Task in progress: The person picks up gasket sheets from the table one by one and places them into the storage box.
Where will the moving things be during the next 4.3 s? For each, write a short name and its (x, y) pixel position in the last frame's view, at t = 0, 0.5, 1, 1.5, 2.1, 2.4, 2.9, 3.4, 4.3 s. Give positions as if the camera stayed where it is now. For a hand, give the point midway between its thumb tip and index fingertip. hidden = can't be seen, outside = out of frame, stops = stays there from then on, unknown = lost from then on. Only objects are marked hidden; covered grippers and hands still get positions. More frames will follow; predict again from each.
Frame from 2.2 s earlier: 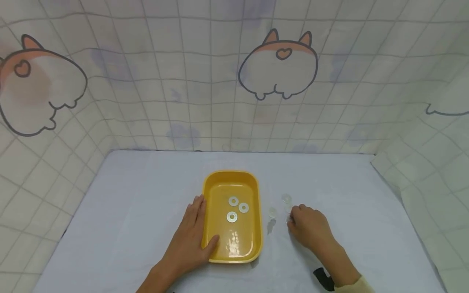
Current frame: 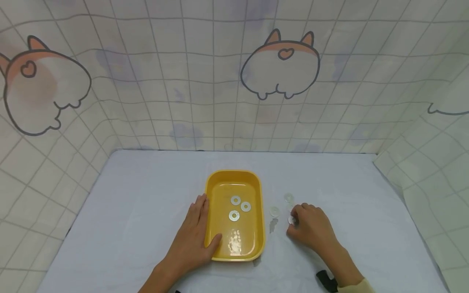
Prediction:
silver metal washer gasket: (292, 219) (291, 218) (290, 219) (288, 217) (287, 215) (284, 214) (280, 209) (272, 204) (261, 204)
right hand: (291, 219) (290, 217) (288, 218) (286, 217) (284, 215) (281, 212) (276, 207) (270, 205) (258, 205)

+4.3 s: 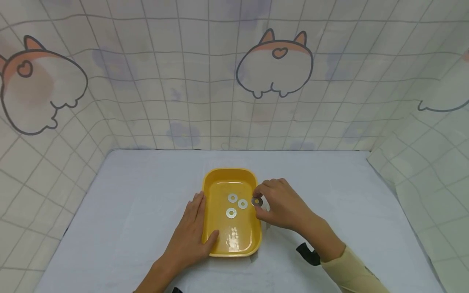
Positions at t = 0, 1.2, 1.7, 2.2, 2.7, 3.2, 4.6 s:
silver metal washer gasket: (257, 201) (245, 203) (243, 195) stops
right hand: (255, 202) (243, 203) (242, 197) (255, 196) (268, 197) (269, 201) (267, 206)

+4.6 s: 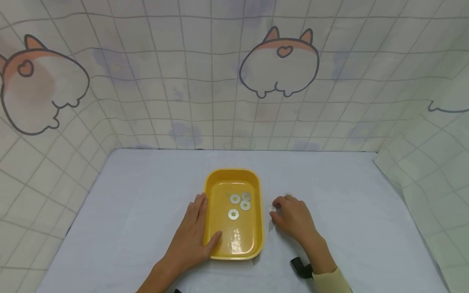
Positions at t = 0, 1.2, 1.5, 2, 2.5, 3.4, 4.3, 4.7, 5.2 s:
silver metal washer gasket: (275, 209) (272, 210) (272, 210) (273, 211) (275, 212) (276, 212) (277, 207) (272, 202) (264, 196)
right hand: (270, 207) (276, 212) (276, 212) (275, 213) (274, 210) (275, 210) (273, 207) (269, 202) (261, 195)

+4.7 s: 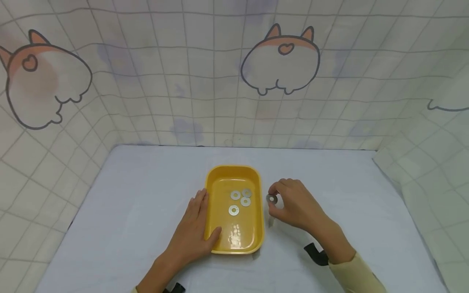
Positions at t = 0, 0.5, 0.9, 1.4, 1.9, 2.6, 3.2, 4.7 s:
silver metal washer gasket: (272, 199) (265, 192) (251, 190) (240, 190) (234, 187) (228, 188) (225, 189) (225, 201)
right hand: (269, 198) (261, 191) (250, 190) (239, 190) (233, 188) (227, 188) (223, 187) (268, 187)

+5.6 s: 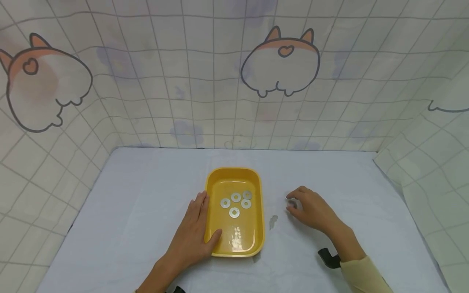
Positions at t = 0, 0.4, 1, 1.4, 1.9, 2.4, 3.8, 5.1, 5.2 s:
silver metal washer gasket: (292, 203) (292, 204) (294, 206) (291, 207) (291, 208) (291, 208) (283, 203) (270, 199) (268, 199)
right hand: (285, 202) (287, 204) (288, 205) (289, 206) (289, 208) (289, 208) (279, 202) (267, 198) (266, 199)

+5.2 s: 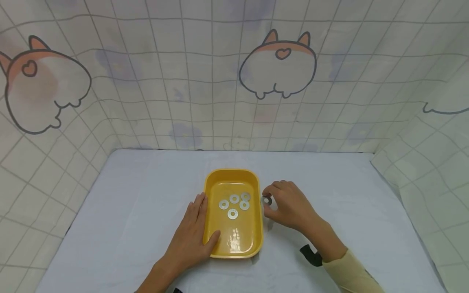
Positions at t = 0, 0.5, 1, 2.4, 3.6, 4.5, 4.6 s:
silver metal washer gasket: (267, 200) (263, 201) (255, 203) (245, 218) stops
right hand: (264, 200) (258, 201) (253, 203) (245, 205) (270, 193) (280, 192) (280, 193)

